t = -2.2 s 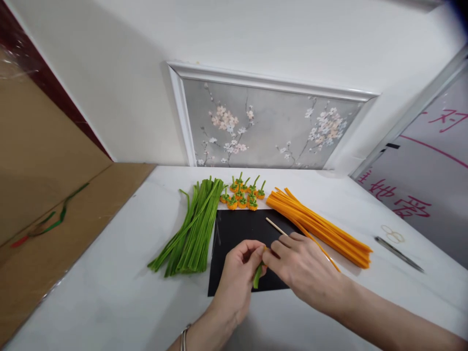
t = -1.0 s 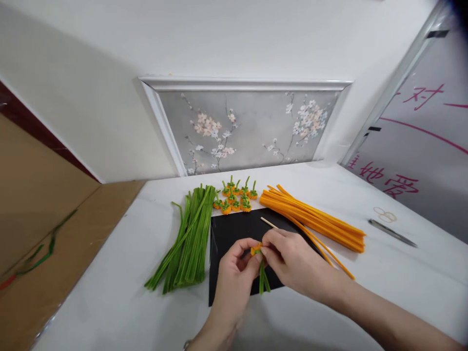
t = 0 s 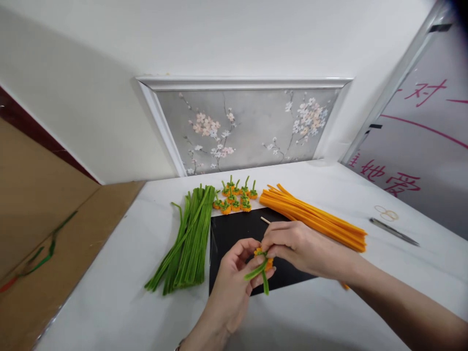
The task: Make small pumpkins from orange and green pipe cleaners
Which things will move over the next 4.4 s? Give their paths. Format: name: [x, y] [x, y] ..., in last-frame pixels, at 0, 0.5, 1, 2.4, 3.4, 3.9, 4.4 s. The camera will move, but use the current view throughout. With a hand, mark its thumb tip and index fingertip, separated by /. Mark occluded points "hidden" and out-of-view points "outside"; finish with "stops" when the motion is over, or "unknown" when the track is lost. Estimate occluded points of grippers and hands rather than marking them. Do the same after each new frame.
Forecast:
orange pipe cleaner pumpkin with green stem: [263, 258] [263, 258] [256, 248] [263, 254] [265, 261] [266, 260] [265, 254]
left hand: [268, 254]/[261, 249] [267, 252]/[259, 252] [261, 252]/[253, 254] [258, 256]/[261, 257] [269, 255]/[263, 257] [267, 257]/[263, 257] [261, 258]/[268, 257]
right hand: [269, 247]/[263, 259] [269, 242]/[260, 246] [257, 272]/[253, 288] [275, 258]/[275, 267] [271, 259]/[268, 263] [274, 249]/[274, 257] [268, 258]/[270, 267]

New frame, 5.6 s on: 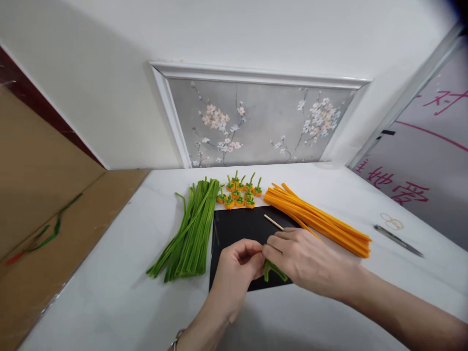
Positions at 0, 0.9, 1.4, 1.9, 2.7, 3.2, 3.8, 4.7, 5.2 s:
orange pipe cleaner pumpkin with green stem: [268, 265] [264, 255] [255, 256] [264, 249] [268, 248] [268, 251] [270, 258] [271, 268] [272, 254]
left hand: [273, 253]/[266, 254] [272, 248]/[268, 243] [271, 252]/[265, 249] [262, 246]/[263, 247] [264, 249]/[268, 250] [266, 251]/[270, 252] [268, 254]/[272, 255] [271, 257]/[269, 256] [263, 254]/[275, 255]
right hand: [274, 255]/[274, 263] [272, 247]/[267, 256] [266, 254]/[254, 259] [270, 262]/[262, 257] [281, 249]/[275, 255] [268, 250]/[273, 253] [269, 262]/[273, 267] [282, 255]/[277, 268] [271, 258]/[285, 273]

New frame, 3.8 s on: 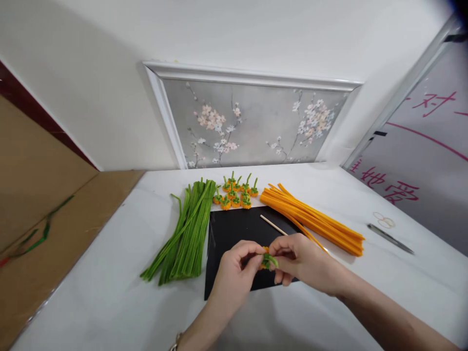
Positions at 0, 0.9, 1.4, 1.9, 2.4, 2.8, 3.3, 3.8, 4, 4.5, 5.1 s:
orange pipe cleaner pumpkin with green stem: [266, 259] [266, 270] [268, 255] [268, 270] [262, 258] [262, 254] [259, 248] [262, 248] [263, 250] [267, 267] [267, 260]
left hand: [264, 255]/[268, 256] [267, 259]/[265, 257] [259, 256]/[270, 256] [267, 262]/[270, 263] [262, 251]/[262, 255] [262, 249]/[259, 250] [256, 243]/[252, 245] [258, 245]/[257, 244] [259, 249]/[264, 242] [267, 264]/[272, 263] [276, 270]/[272, 244]
right hand: [265, 264]/[269, 268] [278, 256]/[273, 269] [267, 259]/[280, 274] [282, 258]/[278, 278] [277, 253]/[271, 262] [273, 248]/[273, 258] [266, 242]/[267, 253] [267, 253]/[255, 244] [267, 252]/[262, 254] [268, 254]/[261, 271] [266, 249]/[267, 256]

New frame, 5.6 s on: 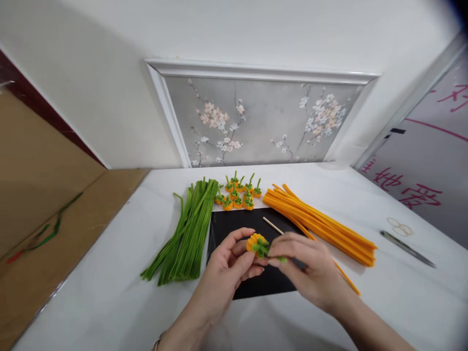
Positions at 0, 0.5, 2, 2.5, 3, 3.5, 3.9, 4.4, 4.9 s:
orange pipe cleaner pumpkin with green stem: [257, 246] [254, 246] [254, 256] [259, 256] [261, 252] [260, 252] [257, 255] stops
left hand: [257, 250]/[254, 234] [255, 247]/[255, 243] [262, 260]/[260, 255] [264, 257]/[264, 251] [270, 272]/[257, 234] [262, 262]/[262, 240] [253, 261]/[259, 245] [255, 261]/[269, 252] [260, 251]/[263, 248]
right hand: [272, 258]/[266, 262] [273, 257]/[263, 258] [260, 256]/[263, 260] [275, 245]/[270, 248] [270, 251]/[269, 256] [270, 258]/[270, 264] [268, 258]/[266, 262] [262, 255]/[261, 260] [267, 252]/[265, 257]

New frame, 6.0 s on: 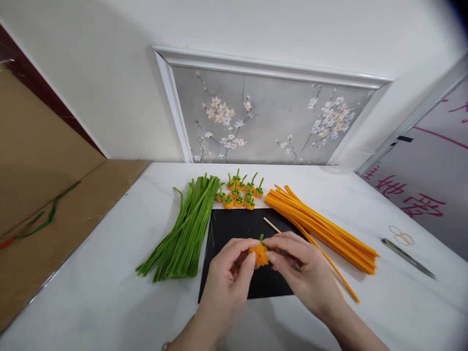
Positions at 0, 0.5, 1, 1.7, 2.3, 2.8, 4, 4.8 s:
left hand: [253, 256]/[263, 248] [255, 257]/[265, 255] [259, 262]/[269, 259] [265, 257]/[264, 253] [255, 244]/[256, 246] [261, 248]/[253, 244] [259, 262]/[264, 254] [263, 261]/[264, 258]
right hand: [271, 252]/[262, 251] [270, 257]/[260, 258] [264, 253]/[263, 260] [271, 253]/[265, 258] [267, 259]/[262, 245] [278, 245]/[266, 237] [275, 255]/[267, 257] [271, 258]/[267, 262]

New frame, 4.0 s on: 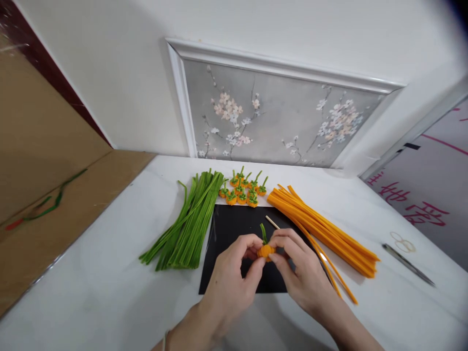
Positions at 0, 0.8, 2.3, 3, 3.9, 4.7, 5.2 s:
left hand: [260, 257]/[265, 249] [265, 255]/[266, 254] [268, 253]/[261, 229] [260, 253]/[271, 247] [264, 255]/[267, 251] [261, 259]/[269, 247] [258, 263]/[271, 252]
right hand: [276, 251]/[268, 253] [272, 254]/[268, 257] [275, 247]/[271, 255] [276, 253]/[263, 249] [278, 255]/[266, 252] [273, 249]/[271, 246] [267, 256]/[267, 257]

